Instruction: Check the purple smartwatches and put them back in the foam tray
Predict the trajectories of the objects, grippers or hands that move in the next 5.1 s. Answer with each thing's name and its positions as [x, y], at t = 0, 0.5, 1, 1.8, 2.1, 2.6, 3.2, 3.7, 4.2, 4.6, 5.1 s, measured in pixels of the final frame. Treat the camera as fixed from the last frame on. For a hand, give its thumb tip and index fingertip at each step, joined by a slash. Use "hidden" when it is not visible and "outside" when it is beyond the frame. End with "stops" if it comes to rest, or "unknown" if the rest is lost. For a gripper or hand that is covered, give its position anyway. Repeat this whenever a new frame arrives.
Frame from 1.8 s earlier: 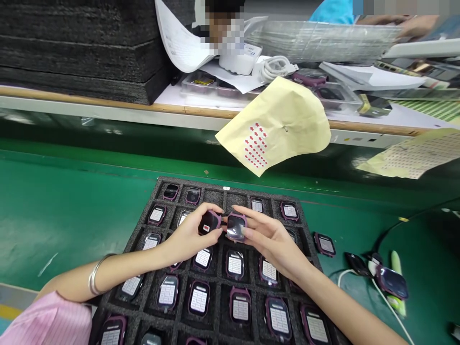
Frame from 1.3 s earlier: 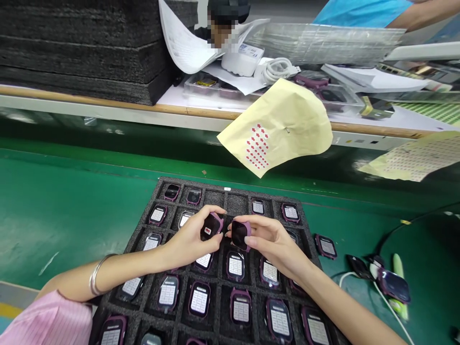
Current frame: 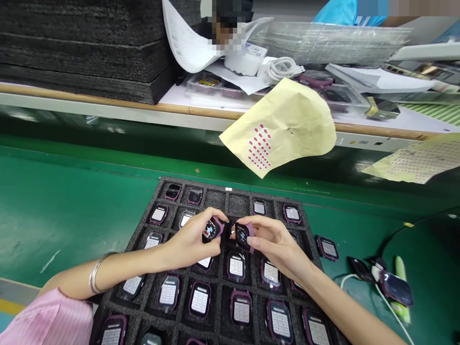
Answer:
purple smartwatch: [244, 235] [254, 242] [241, 226] [241, 228] [239, 234] [240, 236] [239, 234] [239, 239] stops
left hand: [222, 239]/[228, 222] [218, 234]/[227, 215] [220, 230]/[226, 208] [224, 233]/[228, 213] [219, 233]/[225, 216] [218, 231]/[224, 214] [219, 233]/[225, 217] [220, 241]/[227, 224] [222, 239]/[227, 220] [222, 237]/[227, 218] [223, 239]/[229, 223]
right hand: [248, 239]/[240, 221] [260, 249]/[251, 227] [247, 224]/[237, 206] [246, 228]/[239, 205] [242, 234]/[233, 212] [242, 229]/[230, 214] [244, 230]/[232, 214] [242, 238]/[233, 222] [246, 235]/[236, 218] [244, 235]/[235, 219] [243, 237]/[233, 221]

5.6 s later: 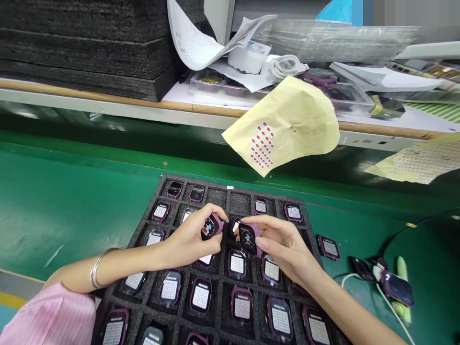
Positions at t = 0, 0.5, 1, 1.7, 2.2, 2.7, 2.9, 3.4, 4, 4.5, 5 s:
purple smartwatch with red sticker: [211, 226] [214, 220] [220, 220] [222, 225] [219, 224] [220, 197] [215, 198] stops
purple smartwatch: [249, 239] [240, 228] [245, 225] [246, 229] [247, 230] [237, 202] stops
purple smartwatch: [175, 189] [175, 189] [175, 189] [175, 189] [175, 189] [175, 189] [175, 189] [170, 182] [193, 198] [200, 216] [201, 219]
purple smartwatch: [197, 195] [197, 195] [197, 195] [197, 195] [197, 195] [192, 192] [190, 191] [186, 189] [227, 223] [231, 231] [229, 226]
left hand: [224, 235]/[226, 222] [226, 231]/[227, 209] [221, 228]/[229, 209] [227, 229]/[231, 215] [229, 219]/[230, 212] [224, 207]/[228, 191] [217, 211]/[217, 190] [184, 185]/[178, 185] [209, 194]/[211, 188] [213, 222]/[217, 196] [212, 228]/[218, 203]
right hand: [254, 238]/[243, 220] [249, 226]/[237, 207] [245, 228]/[238, 204] [247, 222]/[239, 210] [251, 220]/[240, 208] [236, 209]/[233, 191] [233, 202]/[227, 190] [188, 192]/[189, 190] [221, 210]/[218, 201] [242, 227]/[230, 207] [241, 216]/[226, 204]

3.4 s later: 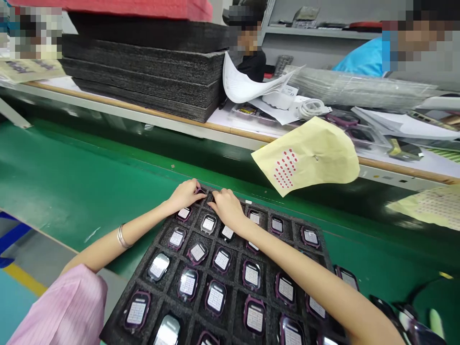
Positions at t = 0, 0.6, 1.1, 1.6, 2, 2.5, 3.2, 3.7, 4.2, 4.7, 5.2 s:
purple smartwatch: [197, 190] [226, 205] [230, 222] [230, 225] [231, 228] [230, 230] [229, 223] [229, 227] [231, 221] [235, 226] [237, 229]
purple smartwatch: [211, 198] [255, 231] [265, 235] [260, 232] [261, 236] [261, 238] [264, 238] [273, 243] [262, 233] [264, 232] [265, 236]
left hand: [207, 195]/[201, 194] [239, 205]/[238, 201] [238, 230]/[243, 208] [237, 236]/[243, 215] [237, 237]/[244, 218] [236, 238]/[242, 224] [233, 233]/[241, 217] [234, 237]/[243, 219] [235, 231]/[237, 211] [236, 233]/[242, 217] [239, 235]/[245, 221]
right hand: [210, 202]/[211, 200] [246, 221]/[240, 214] [268, 238]/[255, 219] [266, 229]/[250, 217] [262, 238]/[252, 221] [261, 240]/[251, 222] [266, 239]/[253, 224] [277, 252]/[262, 231] [265, 232]/[252, 216] [262, 239]/[255, 215] [261, 236]/[255, 219]

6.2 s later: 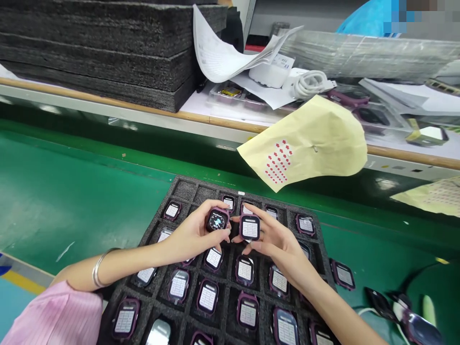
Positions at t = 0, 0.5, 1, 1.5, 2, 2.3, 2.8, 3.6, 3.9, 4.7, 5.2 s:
purple smartwatch: [217, 220] [217, 223] [219, 236] [216, 235] [214, 234] [224, 231] [226, 238] [216, 236] [215, 237] [213, 229] [213, 227]
purple smartwatch: [250, 227] [246, 230] [245, 233] [243, 235] [243, 235] [244, 233] [244, 234] stops
left hand: [229, 233]/[229, 208] [225, 232]/[230, 214] [229, 245]/[236, 228] [226, 246]/[234, 228] [226, 242]/[230, 226] [227, 245]/[235, 215] [226, 244]/[239, 221] [223, 247]/[230, 228] [223, 248]/[234, 230] [222, 238]/[228, 219] [221, 237]/[226, 220]
right hand: [251, 240]/[246, 203] [248, 242]/[244, 205] [246, 245]/[242, 208] [242, 247]/[238, 212] [243, 245]/[238, 210] [245, 244]/[239, 211] [243, 242]/[237, 212] stops

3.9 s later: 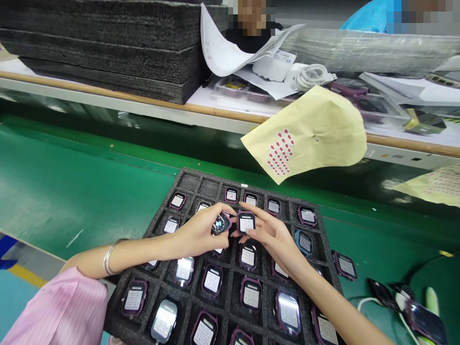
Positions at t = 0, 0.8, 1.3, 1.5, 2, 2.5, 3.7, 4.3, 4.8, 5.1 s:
purple smartwatch: [221, 223] [219, 215] [219, 214] [218, 219] [222, 215] [228, 221] [220, 224] [219, 220] [218, 218] [218, 215]
left hand: [229, 234]/[239, 216] [228, 223]/[233, 206] [226, 223]/[232, 207] [226, 227]/[232, 210] [229, 229]/[235, 200] [229, 221]/[239, 205] [228, 233]/[236, 218] [227, 228]/[235, 213] [227, 227]/[232, 210] [227, 225]/[231, 209]

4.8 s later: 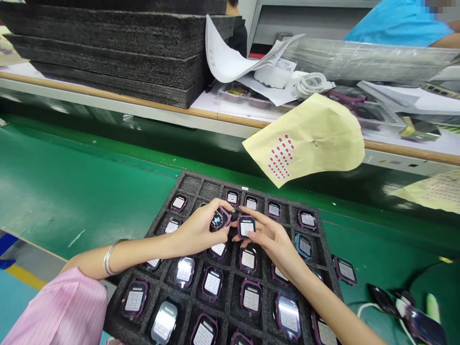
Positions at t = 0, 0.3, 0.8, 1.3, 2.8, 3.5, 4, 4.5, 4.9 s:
left hand: [228, 228]/[233, 212] [228, 226]/[232, 210] [228, 222]/[231, 201] [229, 222]/[239, 206] [228, 226]/[235, 204] [227, 224]/[234, 205] [227, 225]/[234, 208] [226, 224]/[233, 208] [233, 225]/[233, 202]

